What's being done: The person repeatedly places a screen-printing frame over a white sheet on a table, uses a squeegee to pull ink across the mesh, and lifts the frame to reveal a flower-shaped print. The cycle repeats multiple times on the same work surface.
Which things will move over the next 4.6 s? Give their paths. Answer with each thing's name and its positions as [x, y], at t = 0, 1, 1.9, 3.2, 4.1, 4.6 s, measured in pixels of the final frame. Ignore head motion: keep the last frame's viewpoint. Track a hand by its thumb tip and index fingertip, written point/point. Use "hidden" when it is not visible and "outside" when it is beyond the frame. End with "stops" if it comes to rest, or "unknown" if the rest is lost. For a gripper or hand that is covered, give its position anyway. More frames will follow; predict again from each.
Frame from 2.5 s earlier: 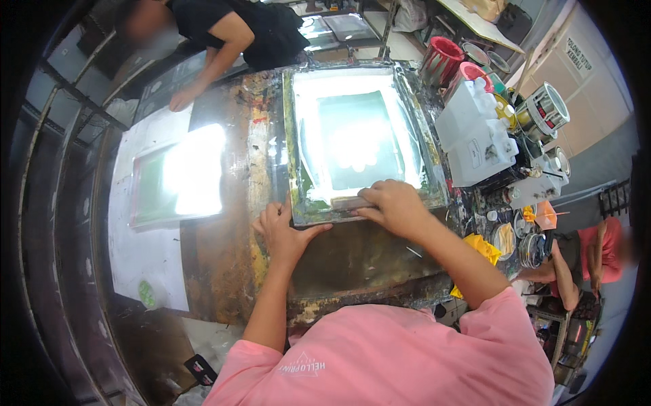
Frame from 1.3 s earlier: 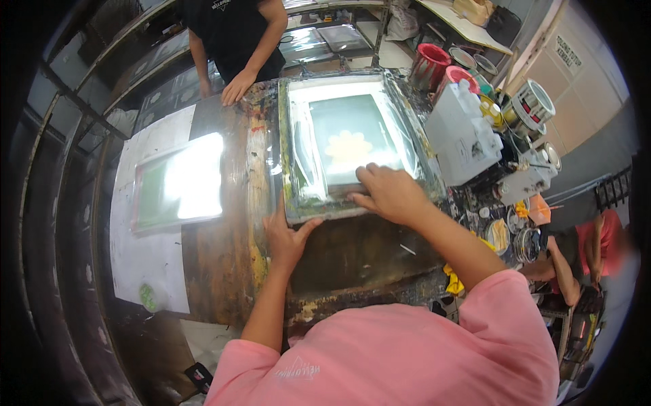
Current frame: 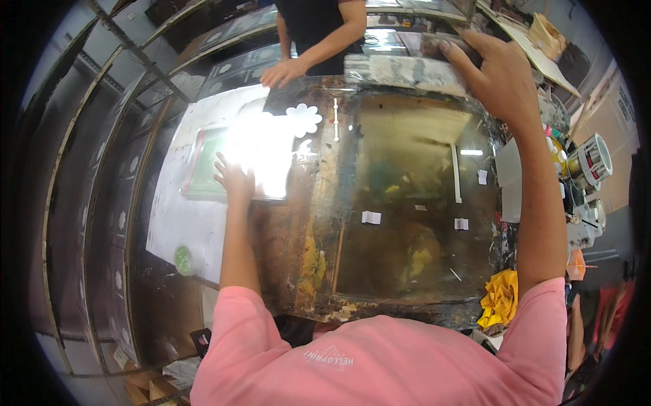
screen-printing frame with flower stencil: [432, 76] [439, 85] [438, 77] [430, 145] [422, 165] [426, 157]
wooden squeegee: [453, 48] [453, 56] hidden [444, 155] [418, 99] [432, 203]
clear plastic sheet: [239, 162] [402, 175] [409, 175] [416, 204] hidden hidden
left hand: [247, 163]/[230, 150] [461, 243]/[442, 190] [459, 238]/[442, 184] [397, 197]/[366, 150] [385, 243]/[349, 194] [384, 227]/[347, 187]
right hand: [445, 47]/[465, 51] [441, 55]/[464, 65] [440, 40]/[464, 35] [431, 164]/[447, 148] [405, 105]/[412, 103] [416, 209]/[429, 195]

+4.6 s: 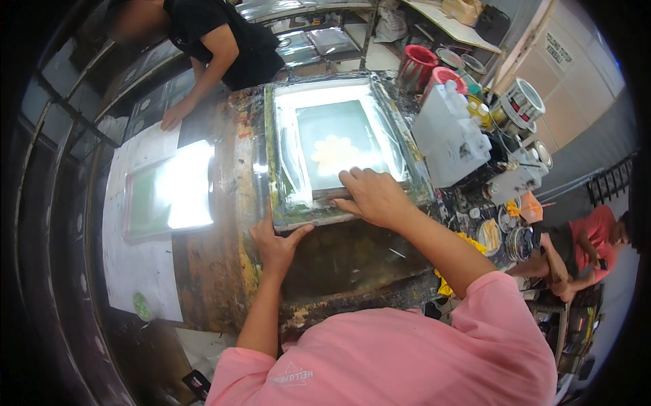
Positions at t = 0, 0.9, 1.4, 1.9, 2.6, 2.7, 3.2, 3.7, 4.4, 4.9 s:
screen-printing frame with flower stencil: [341, 147] [325, 55] [326, 74] [336, 73] [324, 69] [323, 64] [320, 69] [338, 149] [339, 154] [340, 148]
wooden squeegee: [351, 191] [316, 13] [328, 37] [331, 42] [296, 33] [286, 29] [326, 135] [349, 203] [325, 92] [349, 192]
clear plastic sheet: hidden [300, 149] [218, 162] [218, 162] hidden hidden hidden hidden hidden hidden
clear plastic sheet: hidden hidden [168, 196] [166, 195] [319, 174] [318, 173] [321, 171] hidden hidden hidden
left hand: [312, 226]/[266, 197] [244, 167]/[226, 154] [183, 209]/[167, 198] [191, 201]/[191, 197] [398, 223]/[365, 177] [399, 225]/[367, 178] [384, 201]/[350, 158] [311, 231]/[272, 202] [316, 242]/[270, 204] [312, 228]/[269, 199]
right hand: [336, 200]/[347, 183] [300, 7]/[332, 12] [315, 40]/[343, 31] [320, 46]/[339, 31] [307, 27]/[344, 36] [306, 25]/[340, 33] [309, 29]/[339, 24] [341, 213]/[350, 204] [311, 101]/[321, 94] [337, 199]/[350, 186]

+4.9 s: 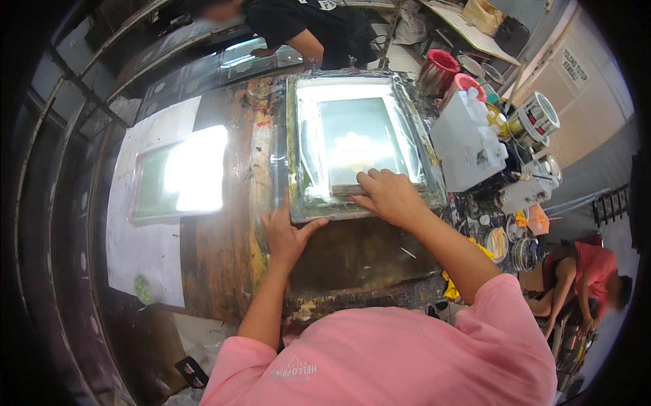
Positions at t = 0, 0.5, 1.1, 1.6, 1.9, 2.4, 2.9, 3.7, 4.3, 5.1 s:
screen-printing frame with flower stencil: [358, 144] [361, 101] [350, 59] [362, 76] [362, 76] [358, 62] [352, 60] [354, 58] [356, 144] [356, 144]
wooden squeegee: [366, 189] [379, 69] [369, 22] [366, 47] [368, 51] [366, 32] [347, 21] [341, 24] [364, 202] [355, 103]
clear plastic sheet: hidden [339, 160] [292, 148] [225, 141] [225, 141] hidden hidden hidden hidden hidden
clear plastic sheet: hidden hidden hidden [173, 183] [178, 179] [218, 167] [333, 162] [339, 165] hidden hidden
left hand: [325, 222]/[285, 189] [328, 200]/[283, 168] [234, 171]/[215, 154] [205, 197]/[190, 182] [205, 199]/[197, 192] [253, 180]/[244, 182] [400, 221]/[374, 175] [404, 223]/[385, 177] [323, 228]/[292, 199] [324, 233]/[284, 194]
right hand: [353, 194]/[367, 182] [350, 73]/[372, 66] [347, 22]/[371, 25] [357, 46]/[375, 34] [353, 51]/[377, 46] [343, 30]/[364, 19] [336, 11]/[372, 25] [333, 18]/[364, 30] [354, 213]/[361, 200] [334, 108]/[342, 101]

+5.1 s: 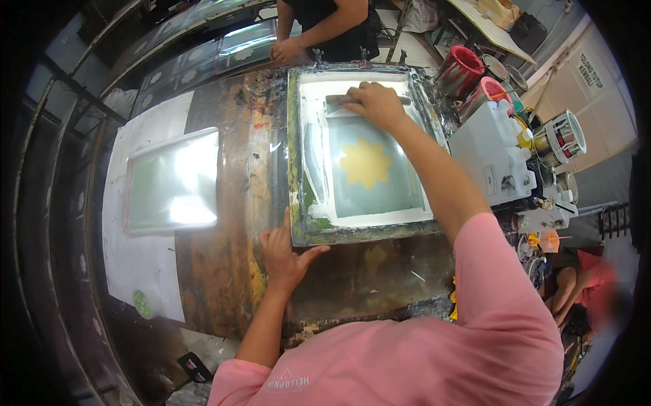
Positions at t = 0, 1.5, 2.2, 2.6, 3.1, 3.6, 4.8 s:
screen-printing frame with flower stencil: [366, 154] [375, 56] [367, 66] [375, 62] [391, 77] [375, 49] [366, 157]
wooden squeegee: [366, 101] [391, 14] [393, 30] [396, 28] [395, 33] hidden [376, 221]
clear plastic sheet: hidden [313, 150] [214, 134] [214, 134] hidden hidden hidden
clear plastic sheet: hidden hidden [170, 190] [174, 181] [327, 173] [342, 177] hidden
left hand: [329, 251]/[285, 208] [252, 177]/[233, 157] [209, 216]/[194, 203] [200, 196]/[199, 192] [402, 239]/[384, 187] [417, 248]/[399, 195] [329, 241]/[291, 212]
right hand: [342, 107]/[351, 99] outside/[408, 21] [375, 30]/[412, 41] [365, 35]/[399, 31] [356, 21]/[378, 28] outside/[393, 8] [363, 235]/[372, 219]

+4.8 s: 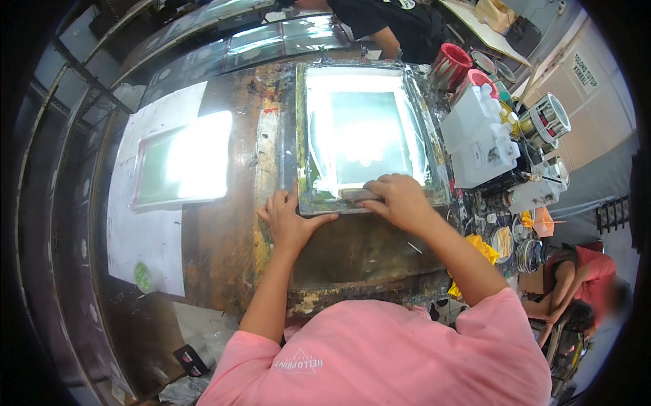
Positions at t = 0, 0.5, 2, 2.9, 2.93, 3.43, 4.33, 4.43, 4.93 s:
screen-printing frame with flower stencil: [366, 137] [366, 137] [378, 51] [356, 67] [357, 66] [365, 48] [373, 45] [369, 46] [374, 91]
wooden squeegee: [374, 194] [364, 100] [387, 17] [387, 41] [387, 38] [382, 19] [384, 49] [384, 52] [384, 69]
clear plastic sheet: hidden hidden [348, 151] [228, 130] [228, 130] [228, 130] hidden hidden hidden
clear plastic sheet: hidden hidden hidden [179, 172] [181, 172] [214, 156] [351, 153] [351, 154] [345, 155]
left hand: [330, 216]/[295, 187] [331, 226]/[294, 188] [343, 197]/[304, 167] [220, 188]/[203, 174] [221, 188]/[204, 175] [266, 173]/[255, 165] [421, 217]/[398, 168] [420, 218]/[399, 168] [338, 149]/[299, 119]
right hand: [362, 206]/[371, 193] [343, 105]/[351, 97] [356, 8]/[377, 19] [367, 33]/[401, 38] [366, 34]/[401, 39] [357, 19]/[393, 23] outside/[391, 22] [350, 5]/[389, 25] [354, 70]/[383, 40]

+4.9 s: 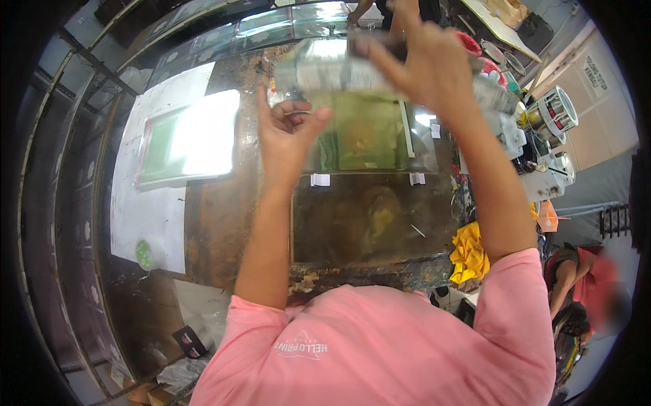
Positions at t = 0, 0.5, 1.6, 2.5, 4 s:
screen-printing frame with flower stencil: [381, 71] [373, 118] [377, 117] [379, 27] [380, 41]
wooden squeegee: [392, 48] [379, 173] [381, 163] outside [391, 7]
clear plastic sheet: [351, 132] hidden hidden [367, 102] [296, 14]
clear plastic sheet: hidden hidden hidden [197, 127] [319, 129]
left hand: [343, 125]/[306, 96] [335, 202]/[302, 166] [335, 192]/[295, 155] [330, 142]/[297, 117] [379, 192]/[356, 145]
right hand: [361, 47]/[391, 20] [367, 186]/[372, 169] [369, 171]/[381, 159] outside outside/[375, 2]

